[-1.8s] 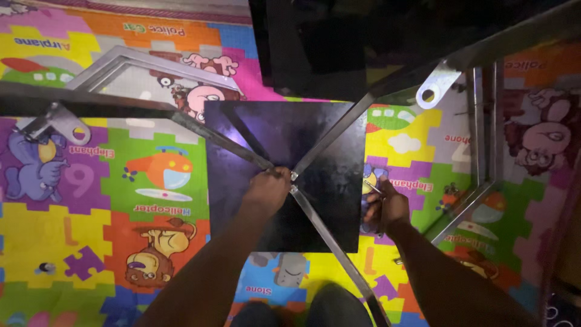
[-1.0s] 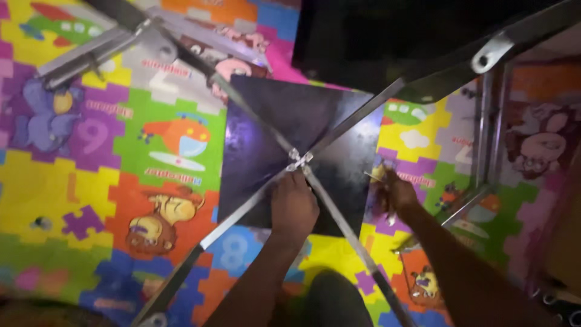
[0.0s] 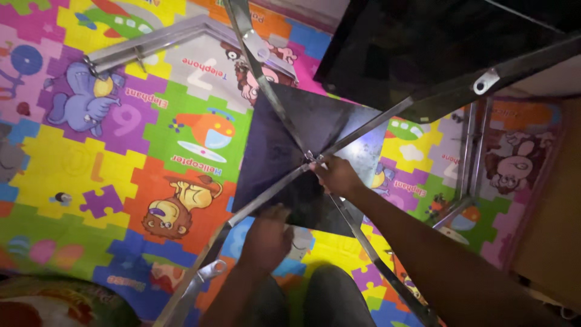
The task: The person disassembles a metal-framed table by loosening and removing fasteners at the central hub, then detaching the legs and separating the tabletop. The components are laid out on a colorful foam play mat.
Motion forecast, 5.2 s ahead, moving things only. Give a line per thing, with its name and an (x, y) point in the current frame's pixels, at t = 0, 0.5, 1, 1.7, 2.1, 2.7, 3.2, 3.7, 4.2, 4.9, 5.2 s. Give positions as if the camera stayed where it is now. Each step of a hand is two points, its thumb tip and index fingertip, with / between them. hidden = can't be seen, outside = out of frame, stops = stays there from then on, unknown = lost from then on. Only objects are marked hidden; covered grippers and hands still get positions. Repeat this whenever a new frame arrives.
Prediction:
left hand: (290, 228)/(286, 208) (264, 201)/(256, 198) (258, 202)/(255, 196) stops
right hand: (311, 164)/(316, 168) (307, 150)/(312, 167) (302, 146)/(305, 158) (311, 159)/(314, 157) (312, 167)/(317, 155) (333, 159)/(336, 160) (327, 165)/(338, 167) (325, 158)/(334, 171) (317, 158)/(322, 163) (324, 158)/(330, 157) (321, 166)/(326, 163)

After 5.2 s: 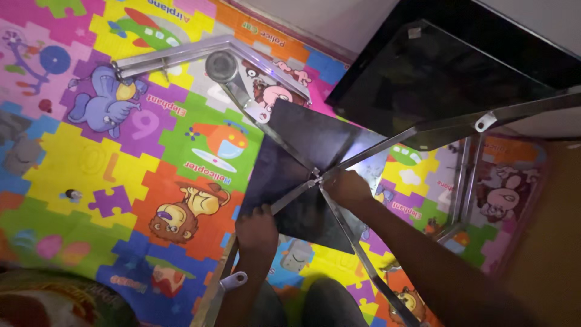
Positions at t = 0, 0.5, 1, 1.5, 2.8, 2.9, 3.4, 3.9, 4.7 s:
left hand: (266, 219)/(264, 214) (265, 220)/(264, 214) (266, 220)/(264, 215) (269, 219)/(264, 216) (266, 218)/(265, 213) (271, 219)/(265, 215) (269, 220)/(266, 215) (269, 215)/(265, 213) (274, 210)/(266, 209)
right hand: (328, 186)/(333, 183) (335, 192)/(339, 195) (324, 187)/(329, 188) (326, 198)/(327, 194) (307, 188)/(312, 194) (302, 185)/(307, 196) (303, 189)/(307, 195) (314, 196)/(315, 193) (312, 184)/(318, 180)

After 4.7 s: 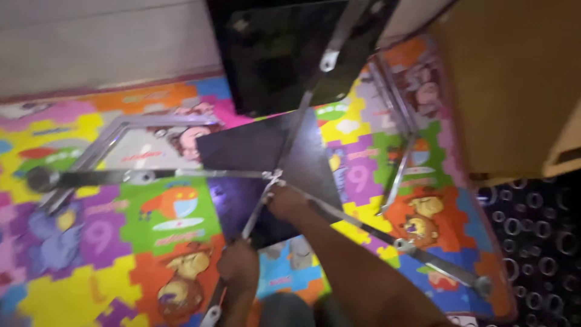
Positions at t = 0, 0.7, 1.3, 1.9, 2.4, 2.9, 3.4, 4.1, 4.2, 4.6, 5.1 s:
metal socket wrench: hidden hidden hidden hidden hidden hidden hidden (279, 230) (276, 226) (272, 220) (266, 200)
right hand: (265, 199)/(270, 191) (266, 206)/(270, 197) (265, 195)/(269, 192) (263, 204)/(266, 195) (262, 206)/(267, 198) (278, 209)/(274, 201) (273, 204)/(271, 192) (284, 213)/(277, 217) (281, 208)/(274, 210) (275, 204)/(269, 206) (270, 185)/(265, 189)

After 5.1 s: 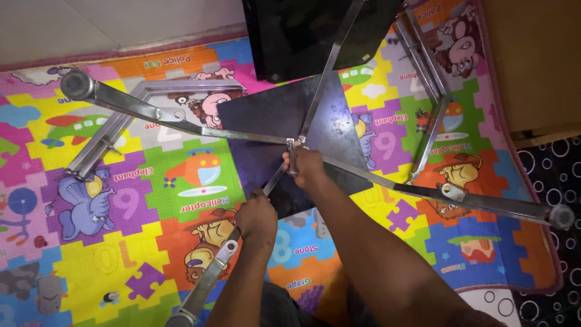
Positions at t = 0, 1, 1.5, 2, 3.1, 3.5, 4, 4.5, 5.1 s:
bent chrome table leg: (396, 187) (396, 187) (396, 187) (396, 187) (396, 187) (396, 187) (396, 187) (396, 187) (456, 113)
metal socket wrench: (292, 158) (300, 154) (299, 151) hidden (295, 119) (303, 150) (333, 233) (335, 223) (335, 223)
left hand: (266, 199)/(259, 198) (263, 199)/(259, 198) (267, 202)/(261, 199) (264, 200)/(259, 197) (264, 196)/(258, 194) (266, 199)/(257, 191) (296, 162)/(289, 158) (309, 147)/(308, 138) (308, 147)/(303, 151)
right hand: (296, 142)/(291, 147) (296, 153)/(296, 162) (293, 160)/(300, 152) (299, 159)/(302, 155) (298, 151)/(300, 149) (308, 163)/(309, 154) (325, 211)/(328, 209) (388, 173)/(391, 173) (391, 164)/(386, 167)

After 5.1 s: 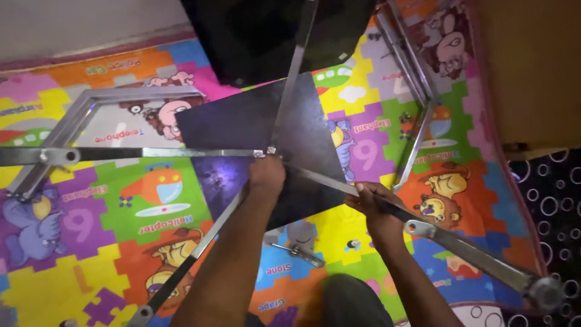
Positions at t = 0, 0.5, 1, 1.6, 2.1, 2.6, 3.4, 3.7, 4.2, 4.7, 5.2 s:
bent chrome table leg: (383, 204) (385, 202) (386, 203) (382, 208) (393, 214) (398, 220) (437, 218) (465, 231) (486, 256) (482, 244) (464, 238)
small silver fastener: hidden hidden hidden hidden hidden hidden hidden (289, 244) (312, 251) (362, 255) (384, 269)
left hand: (279, 162)/(274, 165) (278, 165)/(275, 169) (281, 162)/(273, 162) (275, 163)/(270, 161) (285, 170)/(286, 164) (278, 199)/(277, 192) (285, 238)/(281, 233) (302, 250)/(297, 244) (317, 257)/(312, 244) (364, 262)/(363, 250) (385, 274)/(386, 267)
right hand: (361, 190)/(357, 191) (363, 188)/(359, 191) (363, 188)/(359, 190) (360, 189)/(359, 189) (381, 203)/(376, 202) (378, 208)/(374, 212) (415, 211)/(408, 209) (445, 225)/(442, 226) (465, 255)/(470, 263) (476, 249)/(470, 254) (456, 238)/(454, 231)

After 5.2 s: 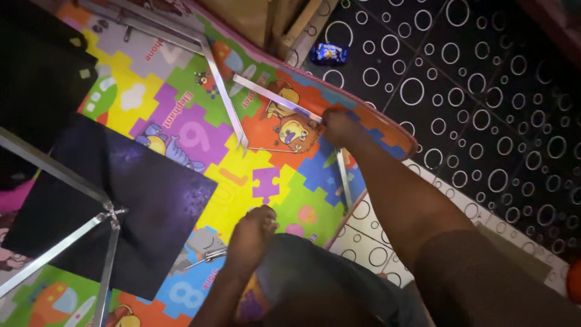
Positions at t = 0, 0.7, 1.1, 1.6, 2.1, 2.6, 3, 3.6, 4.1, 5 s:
small silver fastener: (272, 221) (275, 219) (271, 216) (260, 206) (261, 213) (260, 211) (257, 212) (255, 213) (256, 211) hidden
small metal bolt: hidden hidden hidden (287, 144) (285, 154) (283, 164) (273, 156) (288, 169) (266, 153) (212, 114)
left hand: (275, 224)/(274, 217) (277, 223)/(271, 217) (273, 215)/(268, 211) (261, 206)/(257, 202) (261, 213)/(258, 212) (257, 218)/(253, 214) (256, 219)/(251, 215) (253, 219)/(249, 216) (256, 218)/(251, 215) (242, 213)/(241, 212)
right hand: (330, 129)/(326, 123) (283, 142)/(285, 128) (285, 140)/(285, 139) (284, 147)/(291, 147) (216, 122)/(220, 119) (292, 163)/(288, 162) (274, 162)/(278, 161) (280, 170)/(280, 167) (270, 170)/(270, 175) (224, 136)/(219, 129)

